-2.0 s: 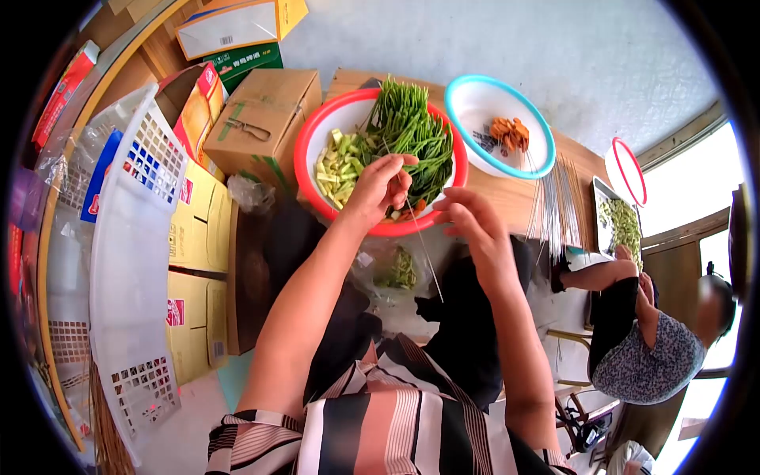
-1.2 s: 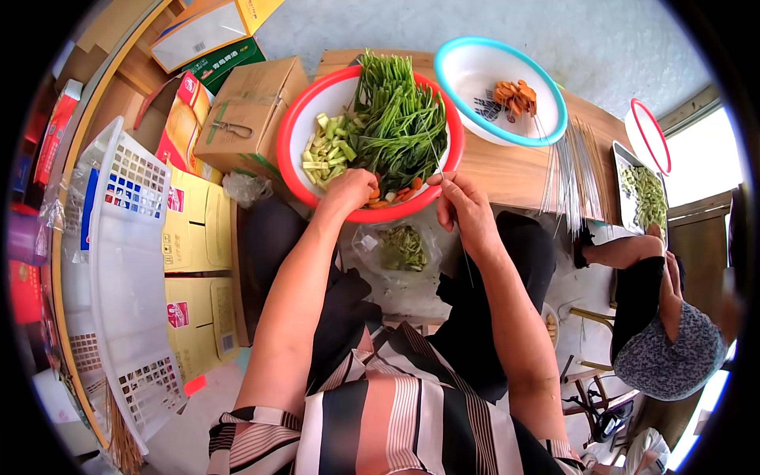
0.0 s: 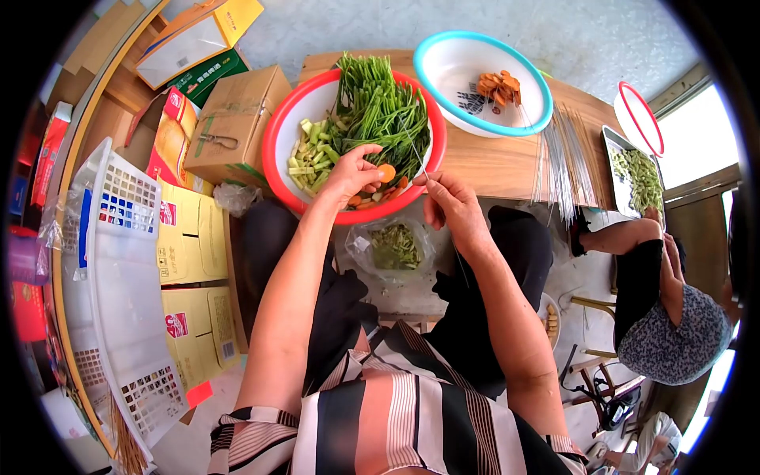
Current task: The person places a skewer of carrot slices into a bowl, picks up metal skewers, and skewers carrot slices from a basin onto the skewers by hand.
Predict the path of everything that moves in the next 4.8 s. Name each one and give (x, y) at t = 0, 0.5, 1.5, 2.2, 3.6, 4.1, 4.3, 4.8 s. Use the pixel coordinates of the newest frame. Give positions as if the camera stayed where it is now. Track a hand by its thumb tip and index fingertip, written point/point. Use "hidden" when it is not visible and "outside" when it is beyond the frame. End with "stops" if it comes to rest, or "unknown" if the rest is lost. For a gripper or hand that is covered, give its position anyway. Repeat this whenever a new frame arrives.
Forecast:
thin metal skewer: (442, 211) (417, 211) (415, 213) (415, 214) (406, 217) stops
round carrot slice: (386, 173) (366, 146) (364, 147) (364, 147) (352, 142) (352, 144) (354, 145) (359, 147)
left hand: (382, 171)/(383, 158) (356, 143)/(361, 139) (353, 143)/(360, 140) (353, 144)/(358, 140) (338, 133)/(369, 130) (335, 135)/(366, 134) (337, 136)/(367, 135) (342, 135)/(372, 140)
right hand: (433, 181)/(416, 187) (414, 197)/(397, 197) (412, 203)/(396, 203) (412, 203)/(395, 203) (397, 203)/(380, 203) stops

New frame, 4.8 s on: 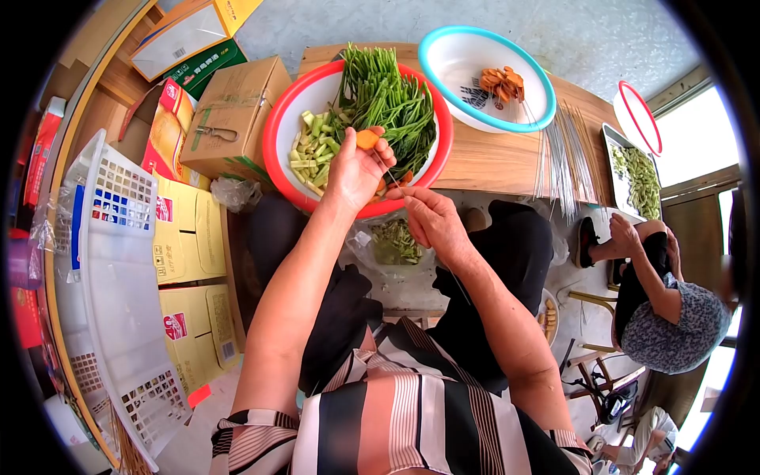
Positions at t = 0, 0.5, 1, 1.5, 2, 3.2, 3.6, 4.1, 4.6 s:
thin metal skewer: (417, 213) (418, 212) (420, 212) (432, 210) (468, 208) (464, 214) (462, 213) (472, 215) (477, 214)
round carrot slice: (367, 139) (364, 138) (381, 143) (411, 156) (458, 149) (448, 156) (444, 156) (455, 154) (461, 153)
left hand: (350, 127)/(381, 132) (347, 125)/(378, 131) (363, 129)/(393, 141) (389, 137)/(423, 151) (407, 169)/(414, 168) (396, 190)/(402, 176) (402, 185)/(399, 164) (407, 183)/(397, 174) (406, 182)/(402, 172)

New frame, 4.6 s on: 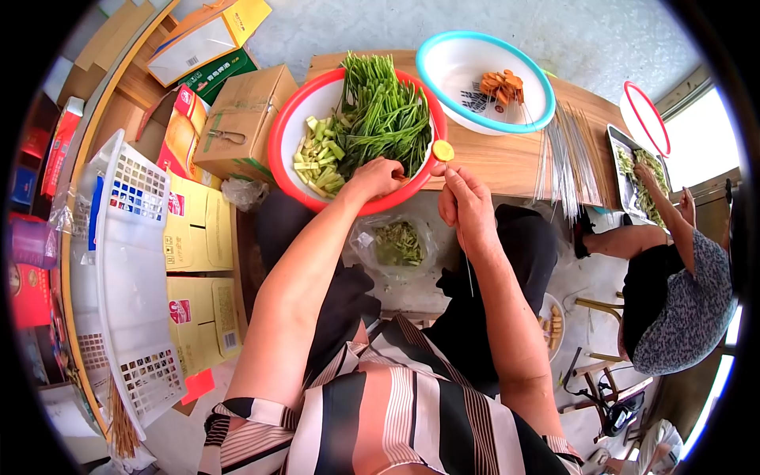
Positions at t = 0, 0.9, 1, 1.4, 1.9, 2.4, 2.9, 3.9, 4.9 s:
thin metal skewer: (460, 209) (466, 209) (464, 208) (465, 212) (463, 213) (453, 211) (443, 209) (456, 213) (418, 215)
round carrot slice: (443, 151) (449, 151) (448, 151) (447, 154) (446, 156) (436, 158) (426, 159) (439, 159) (392, 184)
round carrot slice: hidden hidden hidden hidden hidden hidden hidden (384, 161) (362, 137)
left hand: (401, 183)/(398, 174) (395, 183)/(398, 176) (396, 184)/(402, 176) (379, 169)/(393, 169) (362, 176)/(364, 171) (385, 171)/(386, 170) (387, 193)/(393, 190) (387, 148)/(394, 158) (349, 130)/(370, 130)
right hand: (450, 170)/(434, 174) (457, 172)/(440, 174) (456, 172)/(439, 175) (455, 172)/(440, 177) (454, 175)/(440, 179) (446, 179)/(429, 182) (435, 178)/(422, 183) (448, 180)/(433, 185) (406, 204)/(395, 211)

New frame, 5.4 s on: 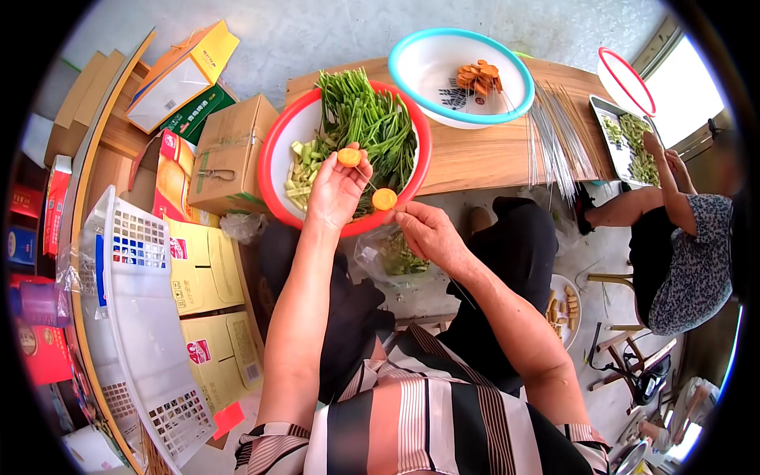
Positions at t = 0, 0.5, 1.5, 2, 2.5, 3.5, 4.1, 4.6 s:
thin metal skewer: (413, 227) (413, 226) (406, 225) (403, 224) (403, 220) (400, 223) (399, 222) (391, 221)
round carrot slice: (385, 199) (386, 198) (380, 195) (377, 194) (378, 182) (372, 191) (372, 188) (366, 187)

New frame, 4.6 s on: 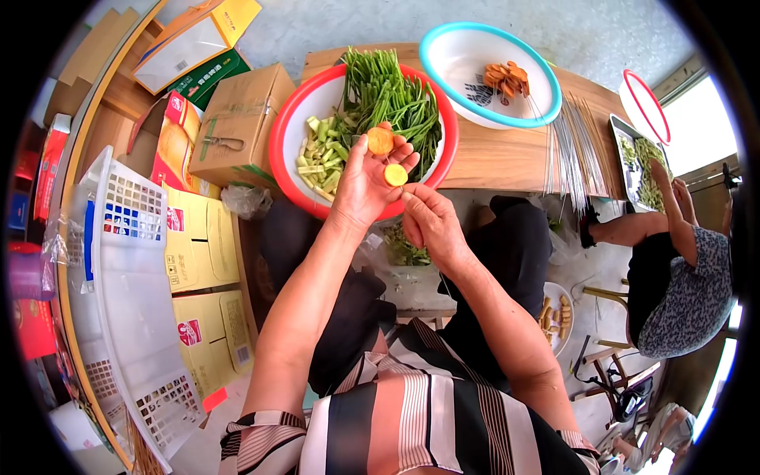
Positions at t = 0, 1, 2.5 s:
left hand: (364, 134)/(388, 126) (387, 144)/(392, 124) (369, 140)/(396, 134)

